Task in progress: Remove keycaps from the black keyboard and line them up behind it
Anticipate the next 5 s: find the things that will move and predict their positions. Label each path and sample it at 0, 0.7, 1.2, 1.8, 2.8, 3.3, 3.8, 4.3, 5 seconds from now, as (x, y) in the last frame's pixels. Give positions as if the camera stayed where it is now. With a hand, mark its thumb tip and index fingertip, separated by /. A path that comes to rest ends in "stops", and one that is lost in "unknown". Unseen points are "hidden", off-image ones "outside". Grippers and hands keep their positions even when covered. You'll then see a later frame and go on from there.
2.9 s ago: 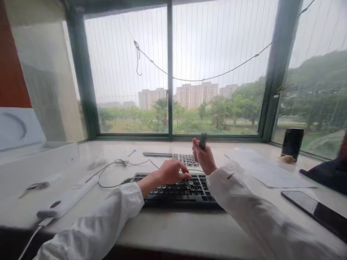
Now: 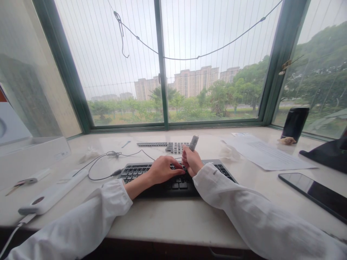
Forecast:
grey metal prying tool: (193, 144) (184, 146) (184, 147) (183, 147) (182, 148) (182, 148) (181, 149) (180, 150) (179, 151)
right hand: (182, 144)/(185, 153) (175, 147)/(178, 159) (176, 147)/(178, 159) (176, 147)/(177, 159) (175, 147)/(178, 159) (175, 147)/(178, 160) (175, 147)/(178, 160) (174, 149)/(176, 160) (172, 150)/(173, 160)

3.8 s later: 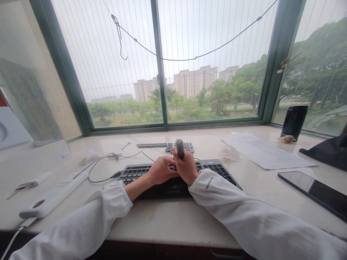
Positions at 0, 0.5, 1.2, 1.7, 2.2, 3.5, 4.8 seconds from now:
right hand: (174, 148)/(178, 160) (173, 150)/(175, 161) (171, 151)/(173, 161) (171, 151)/(173, 161) (171, 152)/(173, 161) (171, 152)/(171, 160) (169, 155)/(171, 162)

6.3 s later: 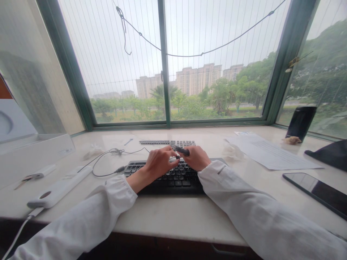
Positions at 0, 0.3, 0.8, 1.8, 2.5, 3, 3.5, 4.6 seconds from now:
grey metal prying tool: (182, 150) (181, 151) (181, 151) (189, 143) (188, 145) stops
black keycap: (178, 157) (178, 158) (177, 157) (162, 144) hidden hidden hidden hidden
left hand: (178, 159)/(177, 157) (178, 159)/(176, 156) (179, 159)/(177, 155) (163, 145)/(161, 145) (168, 142)/(165, 143) stops
right hand: (180, 153)/(183, 158) (180, 154)/(183, 159) (181, 154)/(182, 158) (194, 145)/(193, 147) (193, 147)/(193, 149) stops

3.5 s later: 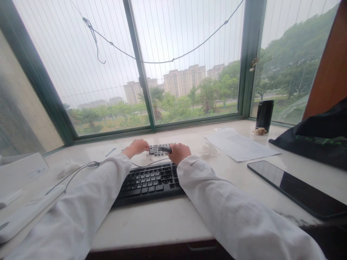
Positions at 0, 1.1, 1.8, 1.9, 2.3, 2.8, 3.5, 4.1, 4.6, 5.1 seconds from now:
grey metal prying tool: (165, 149) (165, 150) (165, 149) (165, 149) (167, 142) (171, 141) (161, 147) (164, 146) (160, 147) (161, 146)
left hand: (149, 150)/(148, 150) (151, 149)/(150, 149) (150, 148)/(150, 147) (151, 147)/(150, 147) (157, 163)/(153, 163) (157, 176)/(156, 173) stops
right hand: (170, 151)/(171, 152) (170, 151)/(171, 152) (169, 151)/(171, 152) (169, 151)/(170, 152) (165, 143)/(167, 150) (161, 140)/(166, 150) (149, 150)/(158, 158) (153, 149)/(161, 156) (149, 150)/(157, 157) (150, 149)/(159, 156)

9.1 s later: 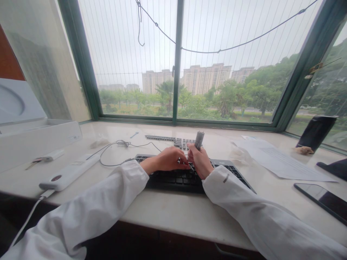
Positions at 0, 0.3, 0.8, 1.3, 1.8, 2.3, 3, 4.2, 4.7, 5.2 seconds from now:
right hand: (187, 144)/(194, 151) (186, 143)/(194, 152) (187, 144)/(193, 152) (187, 143)/(194, 151) (188, 142)/(195, 150) (187, 143)/(191, 152) (186, 145)/(188, 155) (188, 146)/(193, 155) (188, 148)/(192, 156) (185, 150)/(189, 158)

